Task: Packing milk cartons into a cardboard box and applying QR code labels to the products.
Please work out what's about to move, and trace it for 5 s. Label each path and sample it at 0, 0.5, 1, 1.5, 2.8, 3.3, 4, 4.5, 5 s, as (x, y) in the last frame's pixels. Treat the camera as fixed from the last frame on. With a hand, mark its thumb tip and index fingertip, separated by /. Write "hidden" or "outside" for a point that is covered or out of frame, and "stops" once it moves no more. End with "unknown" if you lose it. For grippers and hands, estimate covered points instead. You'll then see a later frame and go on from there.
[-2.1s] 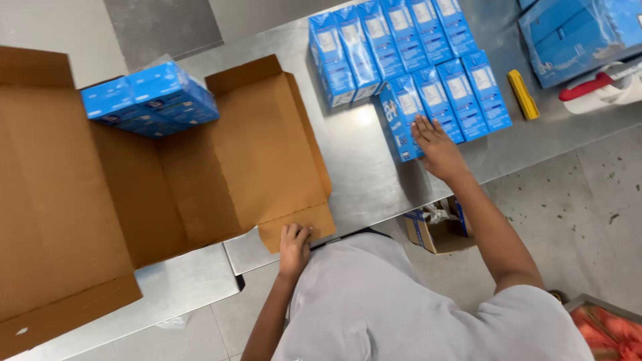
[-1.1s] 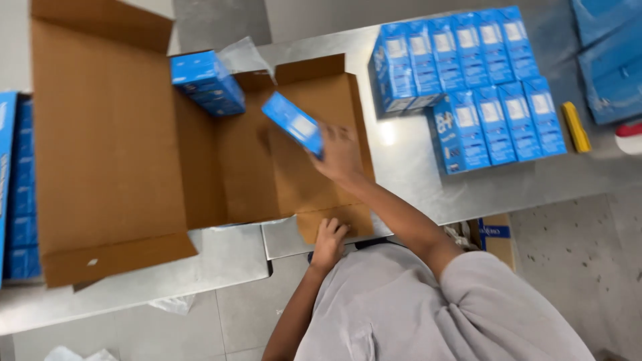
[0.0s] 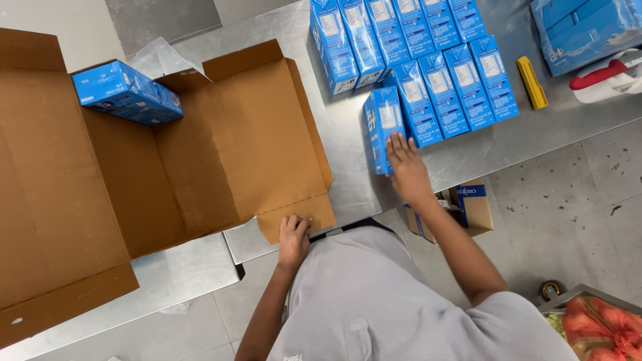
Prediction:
blue milk carton: (385, 128) (381, 114) (391, 121) stops
blue milk carton: (127, 93) (127, 93) (98, 109) (161, 116) (355, 138) (356, 121) (366, 128) stops
roll of QR code labels: (610, 84) (610, 84) hidden hidden hidden hidden outside (599, 115) outside
left hand: (303, 231)/(310, 221) (304, 235)/(310, 222) (308, 235)/(315, 224) (302, 235)/(309, 224) (301, 231)/(310, 221) (300, 232)/(307, 219) (351, 219)/(341, 187) (361, 213)/(356, 199) (358, 213)/(355, 200)
right hand: (392, 173)/(390, 139) (396, 156)/(389, 122) (116, 135)/(70, 85) (182, 114)/(170, 102) (359, 180)/(361, 146) (371, 153)/(360, 128) (585, 126)/(616, 108) (563, 116)/(577, 116) (602, 108)/(617, 108)

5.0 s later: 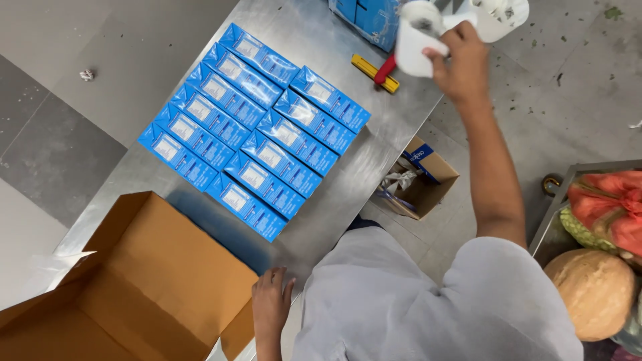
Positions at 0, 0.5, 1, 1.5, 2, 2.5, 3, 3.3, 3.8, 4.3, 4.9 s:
roll of QR code labels: (421, 38) (262, 200) (242, 262) (174, 282) (228, 287) (173, 325) (128, 332) (115, 345) (130, 333) stops
strip of white backing paper: hidden hidden hidden hidden hidden hidden (332, 266) (333, 256) (418, 189) (298, 249) (249, 230)
left hand: (292, 280)/(285, 269) (269, 272)/(258, 249) (211, 294)/(203, 268) (142, 329)/(143, 285) (240, 300)/(222, 266) (286, 256)/(285, 259) (267, 244)/(265, 246) (289, 263)/(274, 249) (358, 268)/(363, 255) (286, 236)/(289, 240) (287, 223)/(286, 228)
right hand: (428, 54)/(441, 45) (283, 230)/(282, 224) (275, 329)/(262, 318) (294, 278)/(289, 265) (303, 258)/(304, 249) (291, 264)/(306, 255) (288, 259)/(292, 251) (323, 238)/(332, 234) (351, 183)/(350, 174) (303, 265)/(295, 258) (290, 293)/(285, 259)

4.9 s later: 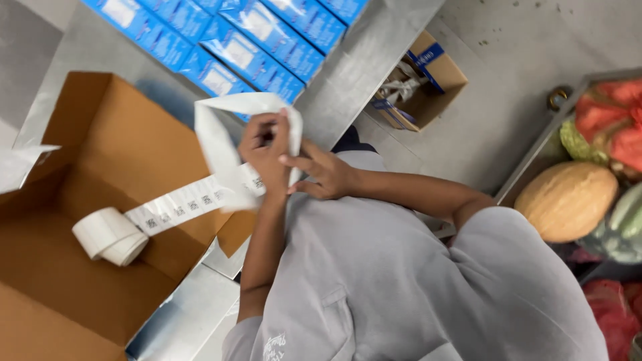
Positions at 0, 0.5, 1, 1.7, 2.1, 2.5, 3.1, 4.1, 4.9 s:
roll of QR code labels: (110, 236) (110, 236) (110, 236) (110, 236) (110, 236) (110, 236) (110, 236) (100, 204) (115, 178)
strip of white backing paper: (236, 125) (296, 151) (245, 156) (228, 128) (275, 116) (279, 113) (373, 103) hidden hidden
left hand: (281, 115)/(280, 122) (298, 155)/(294, 151) (219, 145)/(238, 128) (199, 115)/(185, 121) (307, 140)/(256, 98) (280, 101)/(228, 59) (292, 99)/(314, 89) (252, 129)/(262, 123) (141, 185)/(99, 174)
right hand: (291, 195)/(284, 157) (302, 194)/(295, 125) (254, 152)/(244, 144) (274, 98)/(246, 105) (256, 67)/(248, 94) (273, 98)/(269, 119) (362, 93)/(361, 101) (442, 35)/(445, 48) (249, 123)/(238, 94)

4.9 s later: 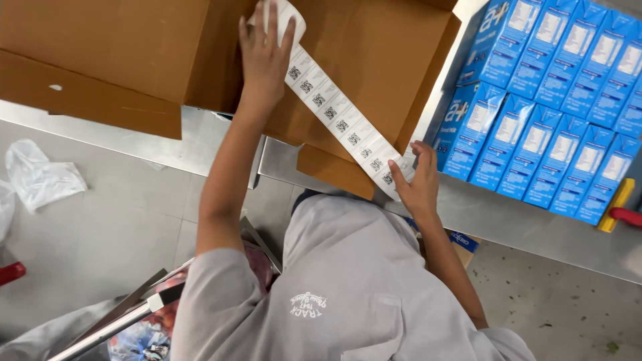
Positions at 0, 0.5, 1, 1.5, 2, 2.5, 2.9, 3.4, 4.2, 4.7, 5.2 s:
roll of QR code labels: (277, 22) (252, 22) (284, 58) (295, 87) (309, 107) (311, 105) (268, 92) (266, 87) (278, 100) (281, 100) (273, 92)
white QR code label: hidden hidden hidden hidden hidden hidden hidden hidden hidden (410, 141) (473, 127)
left hand: (280, 54)/(288, 14) (272, 47)/(282, 19) (248, 54)/(263, 25) (301, 86)/(303, 72) (322, 92)/(302, 45) (300, 110)/(299, 73) (339, 119)/(343, 73) (380, 141)/(379, 132) (394, 147)/(398, 140) (391, 149)/(396, 143) (365, 134)/(365, 128)
right hand: (390, 162)/(413, 145) (374, 179)/(413, 149) (476, 201)/(487, 188) (421, 167)/(428, 159) (442, 180)/(446, 170) (433, 172)/(439, 162) (411, 167)/(417, 163) (389, 155)/(403, 145) (402, 149)/(406, 142) (414, 146)/(418, 143) (487, 142)/(486, 142)

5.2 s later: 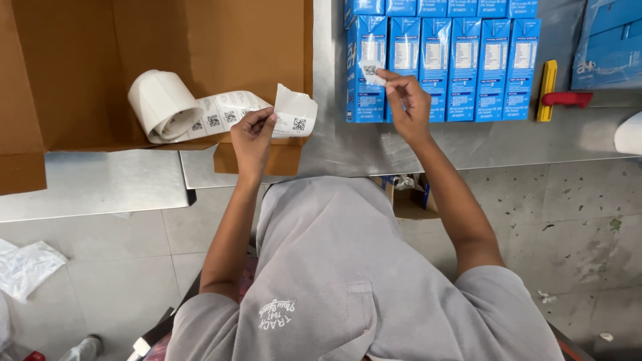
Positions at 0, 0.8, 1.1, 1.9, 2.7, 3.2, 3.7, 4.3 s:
roll of QR code labels: (164, 105) (160, 105) (161, 105) (163, 106) (191, 107) (347, 164) (357, 156) (332, 173)
white QR code label: (373, 73) (367, 83) (368, 87) (373, 89) stops
left hand: (274, 116)/(273, 110) (275, 117)/(276, 112) (277, 117)/(277, 112) (267, 116)/(259, 102) (224, 122)/(185, 77) (374, 168)/(353, 133) (370, 152)/(355, 121) (331, 140)/(328, 135)
right hand: (391, 84)/(390, 84) (376, 96)/(376, 96) (377, 103)/(378, 102) (335, 164)/(334, 132) (292, 135)/(291, 129) (406, 7)/outside (393, 46)/(401, 34) (331, 141)/(334, 132)

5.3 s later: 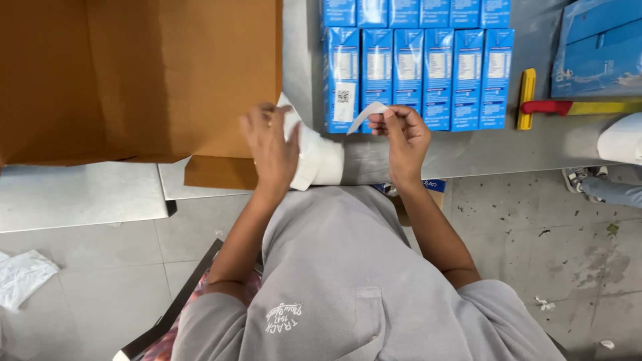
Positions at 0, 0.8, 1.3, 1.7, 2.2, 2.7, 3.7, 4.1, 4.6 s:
roll of QR code labels: (317, 160) (335, 156) (310, 154) (326, 152) (326, 152) (326, 152) (328, 154) (337, 171) (326, 167)
white QR code label: (367, 115) (407, 108) (421, 99) (394, 97) (392, 92) (387, 95) (391, 106) stops
left hand: (289, 122)/(278, 102) (372, 100)/(374, 109) (362, 171)/(372, 173) (358, 86)/(373, 93) (377, 84)/(379, 69) (374, 89)/(377, 75) (341, 158)/(332, 137) (332, 166)/(312, 133) (333, 167)/(328, 140)
right hand: (389, 111)/(384, 110) (405, 131)/(408, 126) (413, 123)/(416, 119) (398, 118)/(400, 115) (392, 118)/(392, 115) (388, 120)/(389, 117) (357, 165)/(380, 125) (347, 145)/(356, 131) (341, 157)/(341, 149)

